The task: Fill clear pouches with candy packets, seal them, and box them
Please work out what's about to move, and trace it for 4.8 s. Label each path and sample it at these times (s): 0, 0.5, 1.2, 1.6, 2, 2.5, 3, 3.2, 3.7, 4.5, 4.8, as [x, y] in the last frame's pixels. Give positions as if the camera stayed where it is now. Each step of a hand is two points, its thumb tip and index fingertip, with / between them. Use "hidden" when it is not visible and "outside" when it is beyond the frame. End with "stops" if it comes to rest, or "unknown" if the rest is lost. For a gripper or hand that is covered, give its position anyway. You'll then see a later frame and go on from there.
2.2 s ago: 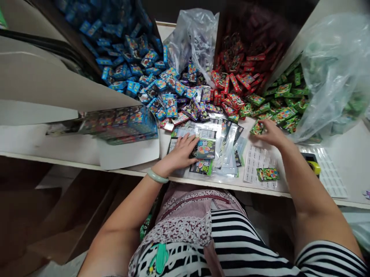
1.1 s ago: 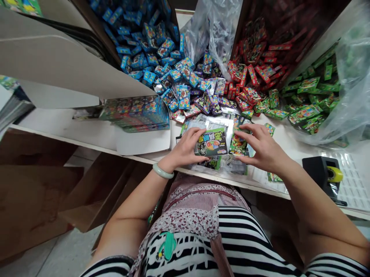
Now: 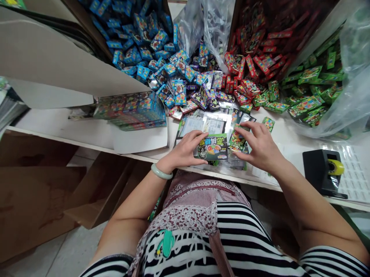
black and green printed pouch: [212, 147] [214, 148] [212, 143] [210, 142] [208, 142] [209, 141] [209, 138] [212, 143] [209, 139] [204, 134] [211, 141]
green candy packet: [237, 139] [236, 150] hidden hidden hidden hidden hidden hidden hidden hidden hidden
red candy packet: hidden hidden [250, 87] [250, 86] [246, 92] [240, 113] [232, 131] [233, 143] hidden hidden hidden
purple candy packet: hidden hidden hidden hidden hidden hidden hidden hidden hidden [236, 111] [231, 135]
left hand: [208, 164]/[210, 133] [210, 164]/[212, 133] [209, 158]/[207, 128] [207, 156]/[206, 127] [205, 156]/[203, 127] [206, 157]/[204, 128] [208, 155]/[204, 124] [210, 161]/[208, 129] [208, 159]/[202, 126] [205, 151]/[195, 121] [210, 157]/[204, 126]
right hand: [234, 150]/[232, 129] [234, 161]/[227, 139] [257, 91]/[257, 90] [251, 89]/[254, 92] [252, 99]/[250, 95] [242, 123]/[236, 104] [235, 144]/[228, 120] [232, 153]/[221, 131] [231, 120]/[225, 114] [239, 116]/[245, 95] [232, 138]/[229, 122]

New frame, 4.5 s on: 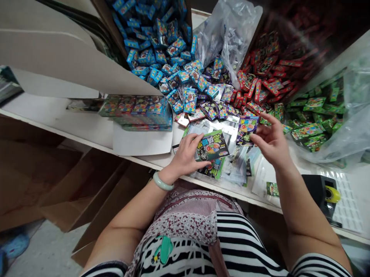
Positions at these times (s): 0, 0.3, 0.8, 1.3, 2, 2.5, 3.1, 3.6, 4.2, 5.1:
black and green printed pouch: [212, 147] [218, 155] [215, 153] [195, 155] [196, 146] [196, 151] [211, 163] [213, 159] [215, 176] [216, 180]
purple candy packet: [247, 129] [238, 152] hidden hidden hidden hidden hidden hidden hidden hidden
blue candy packet: hidden hidden hidden [189, 99] [224, 141] [225, 150] [234, 165] [227, 152] hidden hidden
left hand: [210, 164]/[205, 133] [215, 171]/[214, 140] [213, 172]/[208, 139] [196, 179]/[184, 141] [198, 166]/[186, 135] [197, 170]/[191, 141] [207, 181]/[208, 149] [215, 178]/[205, 147] [208, 170]/[206, 153] [219, 156]/[212, 157]
right hand: [250, 136]/[257, 116] [240, 155]/[238, 139] [240, 135]/[232, 137] [187, 104]/[194, 90] [229, 149]/[236, 144] [228, 158]/[218, 143] [232, 176]/[223, 156] [226, 173]/[228, 152] [226, 166]/[229, 157] [224, 158]/[228, 157]

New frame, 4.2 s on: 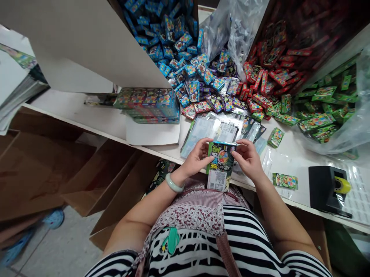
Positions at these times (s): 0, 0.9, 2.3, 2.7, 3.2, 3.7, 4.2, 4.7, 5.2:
black and green printed pouch: [220, 163] [222, 165] [224, 162] [228, 167] [222, 165] [222, 167] [148, 106] [146, 97] [141, 94]
left hand: [214, 157]/[212, 141] [224, 142]/[218, 144] [218, 145]/[217, 144] [226, 149]/[224, 148] [222, 145]/[219, 148] [227, 154]/[221, 144] [133, 116]/[137, 100] [171, 121]/[156, 98] [218, 163]/[217, 139]
right hand: [231, 153]/[234, 145] [229, 144]/[233, 144] [294, 163]/[294, 164] [252, 151]/[253, 152] [225, 143]/[228, 144] [224, 146]/[227, 146] [224, 140]/[225, 139] [231, 133]/[228, 131] [218, 140]/[219, 126]

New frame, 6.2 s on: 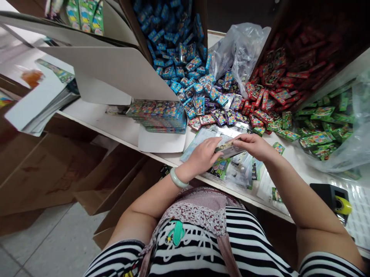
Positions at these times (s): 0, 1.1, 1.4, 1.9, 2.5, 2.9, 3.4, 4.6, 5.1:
black and green printed pouch: [228, 148] [215, 154] [218, 161] [215, 175] [214, 174] [210, 175] [214, 175] [219, 173] [220, 173]
left hand: [220, 150]/[224, 140] [209, 152]/[213, 147] [215, 150]/[210, 132] [210, 147]/[211, 151] [216, 150]/[212, 150] [208, 154]/[210, 155] [213, 157]/[214, 156] [217, 151]/[214, 149] [218, 153]/[215, 149]
right hand: [232, 144]/[230, 146] [220, 159]/[225, 160] [229, 160]/[238, 144] [231, 155]/[232, 158] [222, 153]/[225, 153] [225, 156]/[224, 158] [231, 156]/[228, 156] [281, 160]/[278, 159] [296, 172]/[296, 175]

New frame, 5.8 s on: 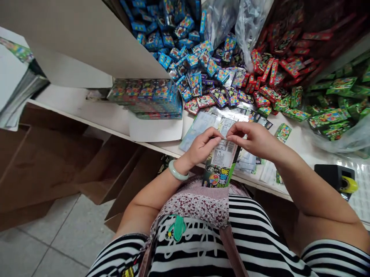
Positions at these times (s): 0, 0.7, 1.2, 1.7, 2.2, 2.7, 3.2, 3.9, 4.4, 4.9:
black and green printed pouch: [221, 164] [222, 164] [218, 161] [215, 134] [217, 138] [226, 131] [228, 139] [225, 136] [225, 137] [225, 132]
green candy packet: [283, 133] [283, 133] [283, 133] [283, 133] [283, 133] [290, 126] [253, 142] hidden hidden hidden
red candy packet: hidden hidden hidden hidden hidden hidden hidden [263, 101] [267, 93] [261, 117]
left hand: [221, 138]/[221, 141] [228, 141]/[222, 136] [219, 141]/[217, 135] [202, 125]/[193, 121] [214, 148]/[220, 126] [218, 143]/[225, 116] [219, 152]/[225, 123] [219, 152]/[220, 123] [217, 152]/[219, 124] [219, 148]/[217, 119]
right hand: [225, 138]/[228, 140] [225, 135]/[227, 132] [264, 129]/[264, 126] [282, 132]/[290, 127] [289, 120]/[293, 117] [280, 137]/[289, 116] [250, 154]/[245, 132] [268, 106]/[266, 104] [266, 97]/[274, 94] [261, 126]/[269, 105]

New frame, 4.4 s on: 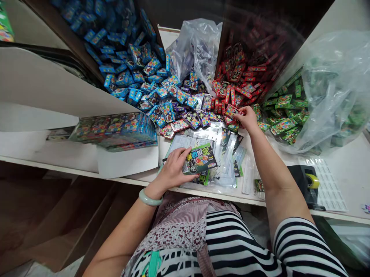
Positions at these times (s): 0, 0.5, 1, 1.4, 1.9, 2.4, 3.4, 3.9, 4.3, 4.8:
black and green printed pouch: [201, 158] [200, 153] [202, 158] [201, 158] [195, 159] [190, 152] [200, 160] [202, 156] [193, 157] [185, 161]
red candy packet: [233, 112] [227, 136] [222, 152] [215, 154] hidden hidden hidden hidden hidden hidden
purple candy packet: hidden [203, 120] [203, 120] [203, 120] [201, 119] [214, 116] [217, 153] hidden hidden hidden
left hand: [196, 174]/[193, 147] [198, 169]/[190, 143] [200, 175]/[193, 148] [199, 174]/[192, 147] [194, 176]/[186, 147] [192, 168]/[179, 142] [199, 173]/[190, 148] [199, 173]/[189, 147] [195, 176]/[183, 148] [187, 180]/[173, 151]
right hand: [233, 115]/[239, 112] [229, 144]/[233, 124] [227, 156]/[224, 139] [215, 157]/[212, 154] [204, 123]/[193, 115] [222, 116]/[224, 106] [224, 157]/[218, 140] [216, 152]/[213, 141] [205, 122]/[204, 121] [189, 104]/[192, 98]

